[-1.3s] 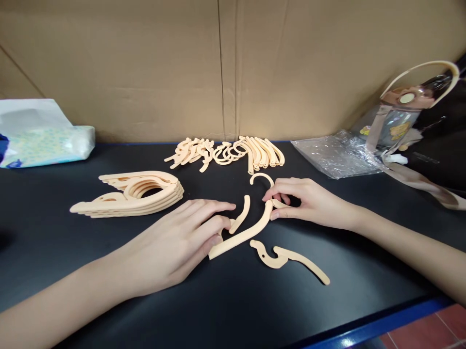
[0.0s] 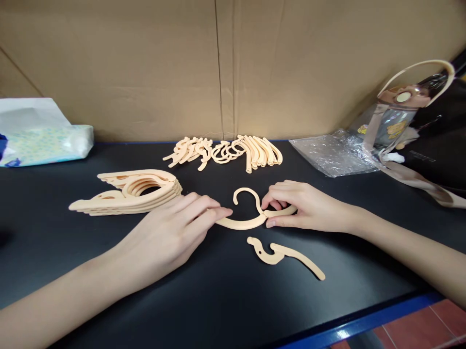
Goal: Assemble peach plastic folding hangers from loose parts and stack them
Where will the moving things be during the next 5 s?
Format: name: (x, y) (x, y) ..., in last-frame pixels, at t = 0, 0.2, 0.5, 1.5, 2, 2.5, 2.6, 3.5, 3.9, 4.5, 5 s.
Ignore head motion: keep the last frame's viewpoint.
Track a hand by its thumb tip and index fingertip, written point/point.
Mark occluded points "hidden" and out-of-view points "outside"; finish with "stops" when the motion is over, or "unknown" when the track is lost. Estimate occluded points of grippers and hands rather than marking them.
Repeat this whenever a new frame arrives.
peach folding hanger: (261, 217) (254, 223) (238, 216) (224, 218) (216, 217) (199, 218) (198, 215) (195, 216) stops
peach notched hanger end piece: (285, 252) (285, 252) (285, 252) (277, 259) (300, 244) (289, 236) (291, 232) (272, 231) (272, 234) (270, 232) (271, 238)
left hand: (207, 221)/(227, 216) (212, 222)/(219, 217) (216, 227)/(233, 216) (216, 231)/(226, 219) (213, 226)/(205, 225) (261, 243)/(255, 236) (259, 238)/(253, 240) (251, 239)/(261, 226) (253, 242)/(266, 233) (254, 242)/(264, 232) (252, 241)/(263, 240)
right hand: (265, 227)/(267, 214) (264, 234)/(255, 219) (265, 240)/(236, 233) (269, 276)/(271, 266) (281, 270)/(293, 244) (285, 243)/(294, 245) (286, 239)/(293, 241) (272, 232)/(285, 238) (271, 237)/(282, 242) (270, 234)/(282, 239) (270, 245)/(282, 246)

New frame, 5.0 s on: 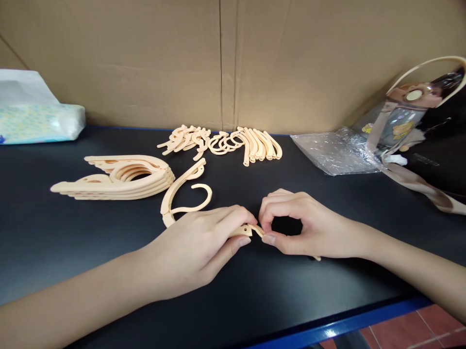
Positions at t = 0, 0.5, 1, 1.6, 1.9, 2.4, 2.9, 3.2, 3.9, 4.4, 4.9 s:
peach folding hanger: (182, 206) (181, 206) (181, 205) (180, 207) (179, 208) (178, 209) (182, 199) (215, 237) (214, 235) (218, 228) (235, 206)
peach notched hanger end piece: (262, 234) (275, 232) (272, 230) (267, 232) (266, 235) (259, 239) (268, 235) (263, 221) (253, 225) (244, 219) (259, 202)
left hand: (243, 235)/(254, 234) (241, 233)/(250, 234) (240, 233)/(241, 241) (239, 234)/(241, 229) (243, 235)/(246, 235) (243, 232)/(242, 236) (243, 229)/(242, 223) (227, 201)/(227, 180) (227, 200)/(222, 185) (202, 194)/(219, 184) (191, 196)/(216, 178)
right hand: (260, 240)/(273, 242) (257, 252)/(267, 241) (257, 248)/(268, 242) (258, 246)/(262, 241) (258, 246)/(264, 244) (254, 246)/(262, 245) (261, 245)/(269, 239) (278, 227)/(266, 239) (277, 222)/(260, 235) (268, 248)/(245, 229) (288, 203)/(257, 191)

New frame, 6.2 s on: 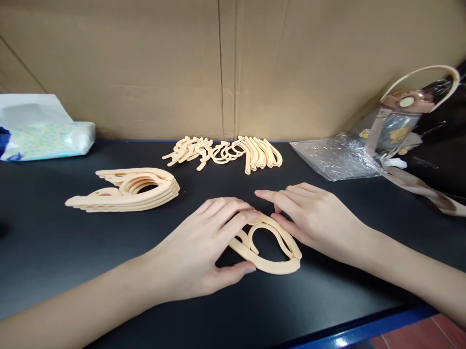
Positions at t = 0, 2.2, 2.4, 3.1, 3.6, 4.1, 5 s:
peach folding hanger: (266, 247) (107, 244) stops
peach notched hanger end piece: hidden hidden hidden hidden hidden (199, 158) (215, 181)
left hand: (252, 261)/(262, 219) (198, 276)/(223, 233) (231, 240)/(239, 211) (238, 226)/(242, 201) (218, 196)/(207, 173) (224, 202)/(211, 172) (218, 223)/(234, 206)
right hand: (274, 210)/(259, 195) (269, 225)/(252, 202) (269, 226)/(253, 200) (265, 223)/(251, 200) (266, 222)/(251, 202) (265, 223)/(252, 204) (267, 224)/(254, 210)

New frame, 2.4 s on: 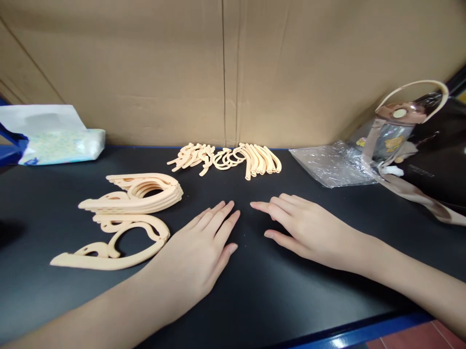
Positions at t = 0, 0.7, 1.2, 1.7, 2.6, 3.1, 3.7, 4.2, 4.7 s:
peach notched hanger end piece: hidden hidden hidden (202, 164) (217, 186) (230, 207) (230, 207) (233, 220) (256, 297)
peach notched hanger end piece: hidden hidden hidden hidden hidden (217, 171) (221, 179) (223, 190) (236, 224)
left hand: (231, 243)/(239, 215) (238, 229)/(242, 206) (219, 201)/(209, 178) (225, 206)/(213, 177) (219, 227)/(235, 210) (241, 219)/(231, 186) (240, 220)/(234, 190) (241, 232)/(238, 199) outside/(271, 250)
right hand: (267, 230)/(252, 205) (264, 227)/(251, 205) (264, 226)/(250, 207) (264, 227)/(251, 208) (266, 229)/(254, 214) (265, 229)/(255, 216) (265, 230)/(254, 217) (265, 229)/(254, 216) (265, 224)/(254, 212)

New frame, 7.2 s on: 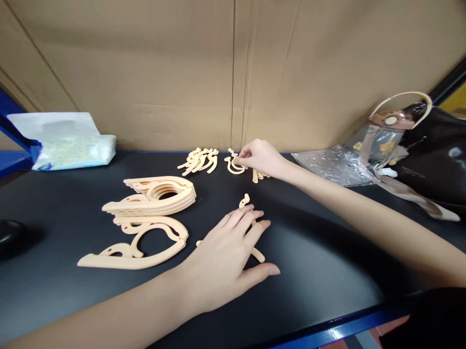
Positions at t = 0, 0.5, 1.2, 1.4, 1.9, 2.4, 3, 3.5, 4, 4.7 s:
peach notched hanger end piece: (237, 245) (252, 286) (249, 267) stops
peach notched hanger end piece: (246, 207) (260, 252) (274, 254) stops
peach hanger hook: (237, 159) (263, 203) (250, 240) stops
peach curved hanger arm: hidden (278, 162) (278, 162) (277, 163) (282, 163) (299, 195) (280, 218) (270, 217) (272, 219) (256, 213)
peach curved hanger arm: hidden (271, 162) (271, 162) (271, 162) (277, 162) (296, 190) (276, 208) (264, 204) (264, 204) (256, 206)
left hand: (280, 270)/(271, 228) (282, 270)/(281, 236) (272, 252)/(266, 227) (272, 251)/(266, 229) (271, 248)/(264, 225) (273, 256)/(263, 219) (267, 235)/(267, 216) (248, 218)/(252, 210) (243, 215)/(246, 209) (241, 213)/(250, 206)
right hand: (236, 162)/(241, 167) (266, 214)/(272, 218) (279, 159)/(278, 157) (275, 158)/(277, 157) (274, 158)/(278, 155) (296, 191)/(289, 184) (269, 192)/(263, 187) (267, 170)/(263, 163) (272, 202)/(264, 193) (268, 219)/(257, 210)

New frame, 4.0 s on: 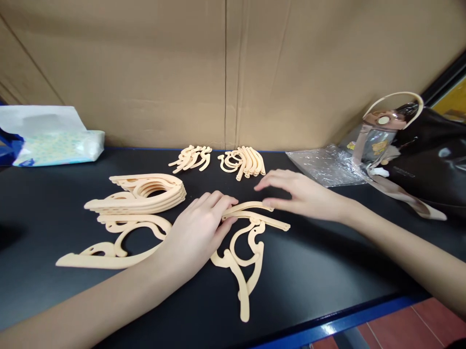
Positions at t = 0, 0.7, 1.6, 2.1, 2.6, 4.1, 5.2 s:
peach hanger hook: (237, 239) (237, 239) (252, 222) (260, 193) (278, 183) (265, 186) (261, 185)
peach curved hanger arm: (261, 218) (244, 212) (247, 205) (261, 214) (263, 214) (237, 223) (236, 229)
left hand: (233, 214)/(237, 208) (231, 212)/(240, 205) (234, 203)/(237, 194) (232, 191)/(228, 192) (233, 192)/(229, 189) (250, 223)/(242, 228) (252, 233)/(251, 230)
right hand: (262, 201)/(255, 192) (257, 218)/(248, 209) (268, 216)/(267, 219) (276, 188)/(273, 190) (286, 178)/(282, 182) (261, 222)/(258, 215) (261, 215)/(259, 207)

